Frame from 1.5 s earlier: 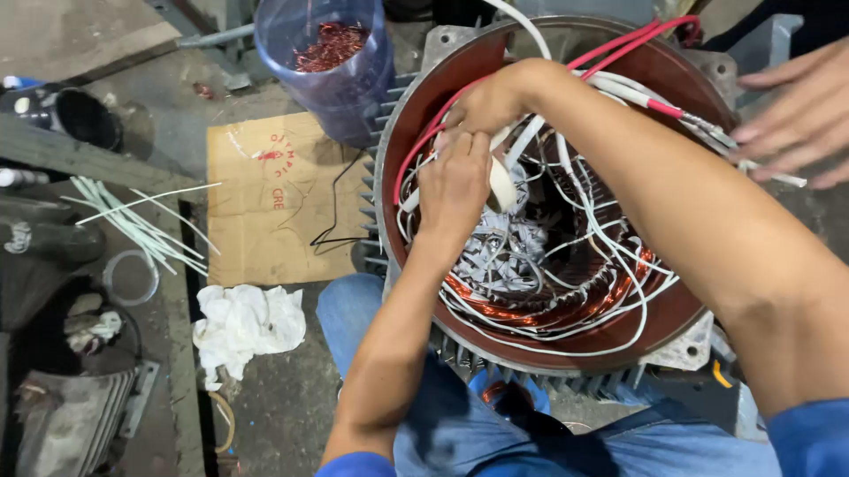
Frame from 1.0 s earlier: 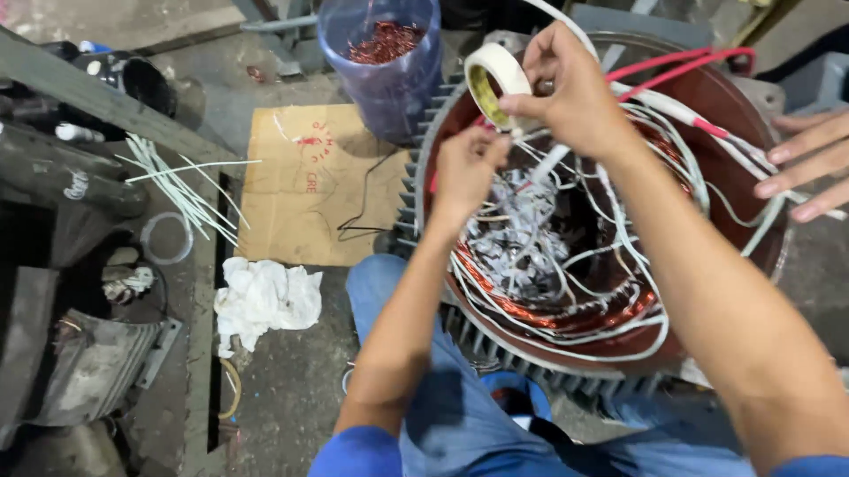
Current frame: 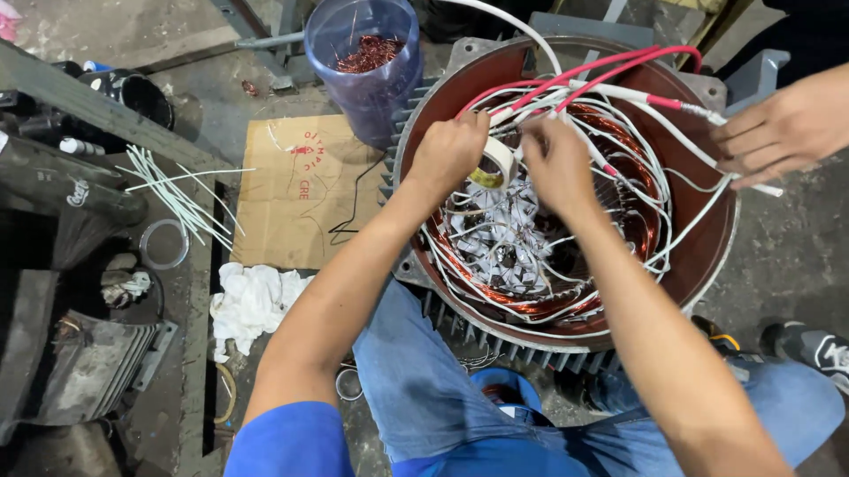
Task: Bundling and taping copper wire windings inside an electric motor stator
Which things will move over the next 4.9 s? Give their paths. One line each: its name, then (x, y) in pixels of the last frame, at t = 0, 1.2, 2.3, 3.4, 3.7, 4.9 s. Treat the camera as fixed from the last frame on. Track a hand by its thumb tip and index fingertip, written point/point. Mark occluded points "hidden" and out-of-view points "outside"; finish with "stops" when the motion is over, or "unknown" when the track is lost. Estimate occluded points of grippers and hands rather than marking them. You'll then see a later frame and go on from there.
white masking tape roll: (492, 163) (491, 149) (456, 106) (488, 180) (511, 211) (728, 372)
red lead wire with tape-wrapped joint: (501, 117) (499, 111) (488, 135) (503, 121) (492, 109) (499, 114)
left hand: (477, 132)/(478, 132) (467, 105)/(475, 125) (488, 147)/(464, 157) (502, 136)/(484, 145) (483, 119)/(459, 125) (482, 120)/(487, 143)
right hand: (521, 140)/(518, 127) (478, 189)/(486, 147) (457, 105)/(467, 69) (488, 148)/(480, 150) (484, 226)/(471, 209) (689, 408)/(721, 384)

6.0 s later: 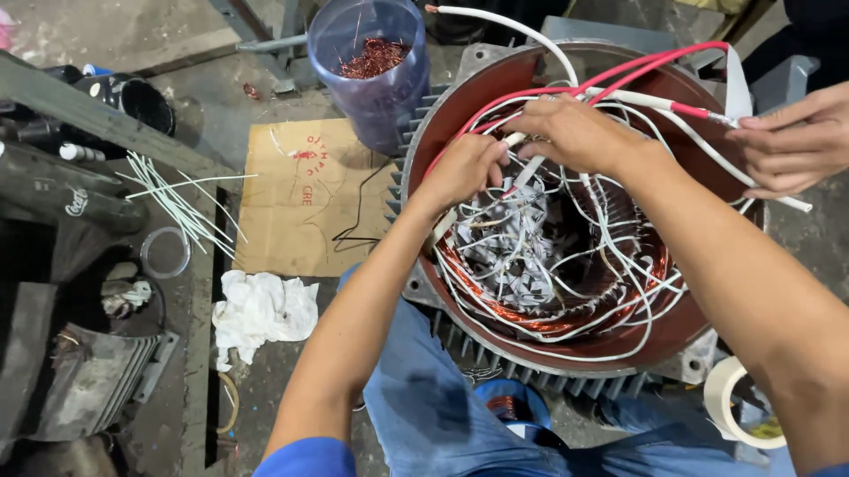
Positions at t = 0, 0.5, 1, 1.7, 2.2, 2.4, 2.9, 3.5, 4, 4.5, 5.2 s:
red lead wire with tape-wrapped joint: (515, 138) (498, 154) (518, 153) (525, 150) (531, 143) (519, 160) (533, 164) (535, 162) (533, 151) (531, 132) (524, 115)
left hand: (507, 146)/(510, 167) (452, 183)/(447, 164) (518, 169)/(500, 185) (532, 165)/(509, 181) (536, 164)/(528, 162) (470, 206)/(475, 221) (478, 226)/(479, 238) (476, 229)/(478, 239) (473, 214)/(477, 230) (517, 150)/(517, 147) (538, 131)/(507, 130)
right hand: (515, 159)/(513, 137) (528, 150)/(509, 120) (568, 138)/(522, 132) (543, 148)/(543, 143) (587, 124)/(582, 104) (563, 152)/(539, 173) (537, 153)/(516, 162) (550, 136)/(530, 149) (617, 117)/(562, 131) (554, 334)/(552, 320) (559, 334)/(560, 331)

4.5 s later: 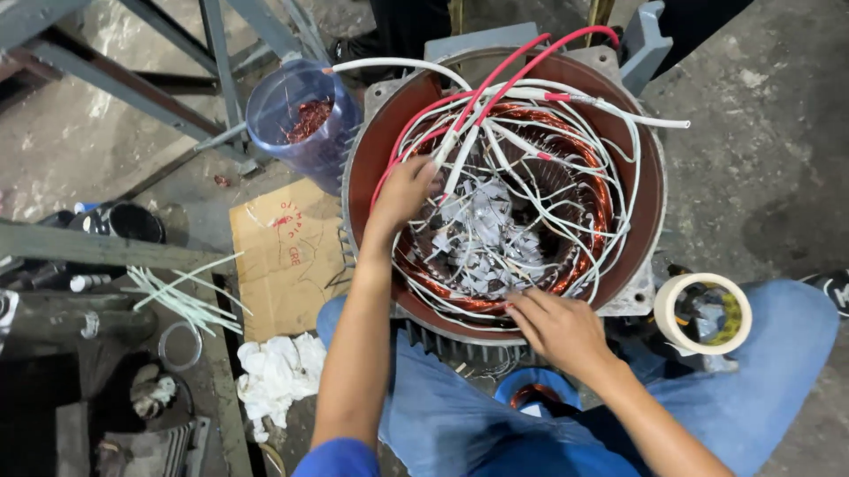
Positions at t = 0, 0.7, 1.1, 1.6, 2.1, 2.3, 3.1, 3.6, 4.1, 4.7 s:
white masking tape roll: (703, 314) (703, 314) (703, 314) (703, 314) (703, 314) (703, 314) (703, 314) (703, 314) (703, 314) (780, 300)
red lead wire with tape-wrapped joint: (444, 146) (436, 133) (441, 126) (423, 143) (431, 148) (432, 146) (423, 145) stops
red lead wire with white sleeve: (462, 159) (462, 159) (462, 159) (462, 159) (462, 159) (462, 159) (462, 159) (462, 159) (462, 159) (455, 143)
left hand: (437, 164)/(440, 161) (451, 142)/(427, 149) (435, 143)/(417, 149) (415, 158)/(405, 146) (432, 158)/(409, 164) (432, 156)/(410, 164) (408, 172)/(403, 158) (449, 198)/(448, 209) (422, 209)/(429, 203) (445, 173)/(448, 181)
right hand: (510, 314)/(507, 302) (517, 313)/(519, 310) (513, 313)/(518, 310) (471, 196)/(471, 211) (458, 137)/(459, 128) (453, 147)/(455, 131) (470, 120)/(451, 91) (691, 333)/(692, 303) (754, 369)/(721, 324) (771, 346)/(775, 328)

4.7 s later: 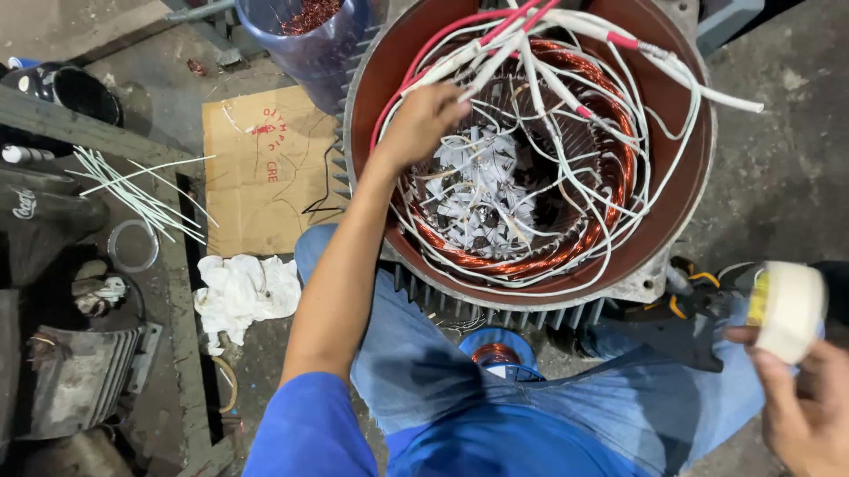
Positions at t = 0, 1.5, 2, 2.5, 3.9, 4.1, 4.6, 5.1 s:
white masking tape roll: (787, 311) (499, 143) (494, 148) (513, 88) (509, 94) (523, 91) (505, 93) (492, 76)
red lead wire with tape-wrapped joint: (451, 64) (451, 64) (451, 64) (451, 64) (442, 57) (428, 32) (402, 58) (402, 58)
red lead wire with white sleeve: (486, 72) (499, 68) (496, 67) (502, 71) (491, 66) (527, 48) (524, 51) (496, 45)
left hand: (466, 106)/(467, 116) (431, 120)/(444, 129) (461, 111)/(459, 116) (477, 107)/(479, 121) (441, 100)/(458, 88) (407, 77)/(437, 76) (460, 143)/(435, 149) (426, 127)/(412, 147)
right hand: (762, 354)/(771, 337) (479, 165)/(493, 134) (471, 161)/(491, 135) (496, 68)/(504, 61) (483, 69)/(501, 63) (495, 82)/(531, 55) (514, 71)/(515, 72) (474, 59)/(492, 53)

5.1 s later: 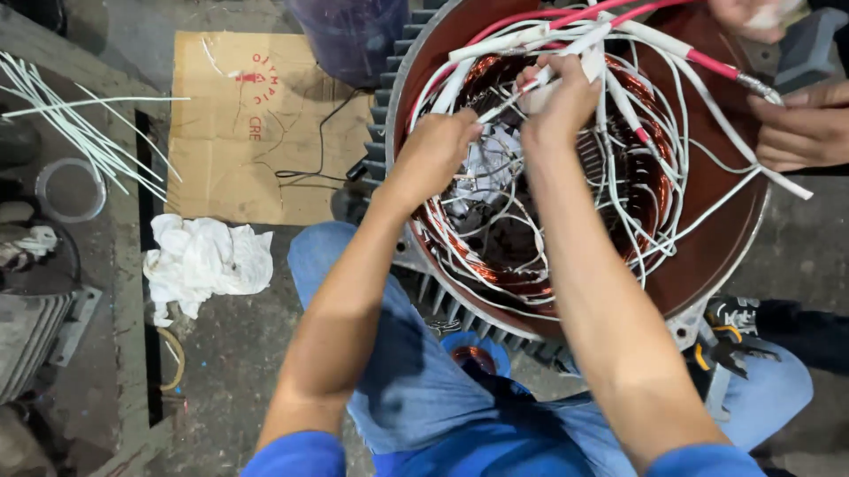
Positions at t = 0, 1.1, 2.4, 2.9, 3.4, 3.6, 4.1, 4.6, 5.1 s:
white masking tape roll: (557, 82) (509, 147) (505, 149) (485, 86) (522, 122) (528, 179) (513, 141) (481, 82) (531, 153)
red lead wire with white sleeve: (576, 50) (574, 59) (573, 58) (593, 44) (576, 59) (576, 63) (582, 56) (579, 59) (577, 62)
left hand: (480, 126)/(459, 146) (503, 125)/(482, 119) (508, 127)/(492, 116) (509, 133)/(493, 94) (492, 126)/(501, 121) (489, 126)/(503, 127) (487, 120)/(493, 119) (502, 128)/(488, 123) (495, 120)/(505, 127)
right hand: (549, 61)/(567, 58) (521, 131)/(505, 143) (510, 123)/(505, 111) (487, 103)/(495, 59) (530, 160)/(549, 113) (545, 185)/(529, 170) (552, 104)/(544, 92) (490, 99)/(499, 56) (553, 160)/(540, 129)

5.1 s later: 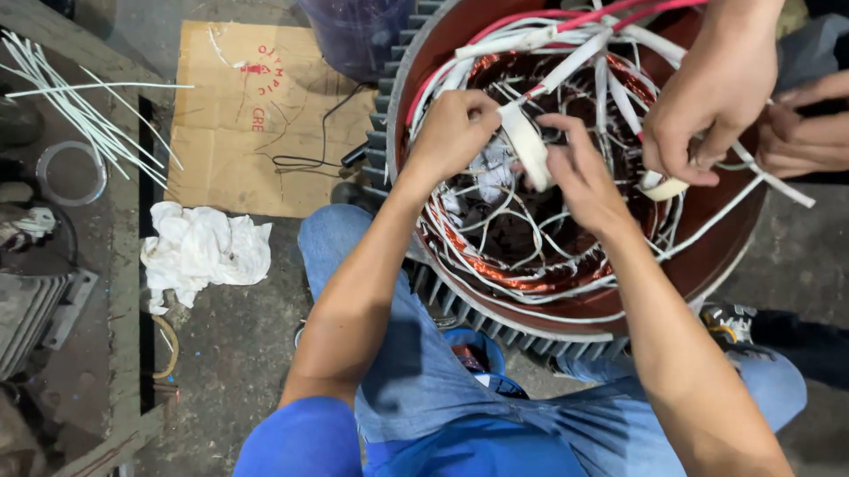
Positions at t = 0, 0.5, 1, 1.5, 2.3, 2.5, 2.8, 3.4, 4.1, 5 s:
white masking tape roll: (527, 148) (496, 92) (543, 114) (493, 79) (543, 102) (524, 148) (518, 127) (509, 152) stops
red lead wire with white sleeve: (574, 61) (590, 52) (575, 58) (577, 57) (580, 56) (561, 68) (562, 68) (556, 76) (564, 69) (562, 75)
left hand: (493, 116)/(503, 124) (486, 118)/(493, 120) (504, 119)/(510, 106) (491, 121)/(495, 102) (501, 121)/(508, 120) (483, 127)/(502, 119) (505, 119)/(479, 127) (502, 122)/(483, 132) (501, 125)/(484, 127) (503, 128)/(492, 126)
right hand: (547, 155)/(537, 127) (465, 80)/(501, 52) (577, 124)/(572, 86) (508, 76)/(527, 65) (575, 126)/(584, 83) (521, 193)/(531, 150) (573, 70)/(568, 84) (597, 47)/(560, 52) (530, 87)/(530, 106) (539, 108)/(527, 113)

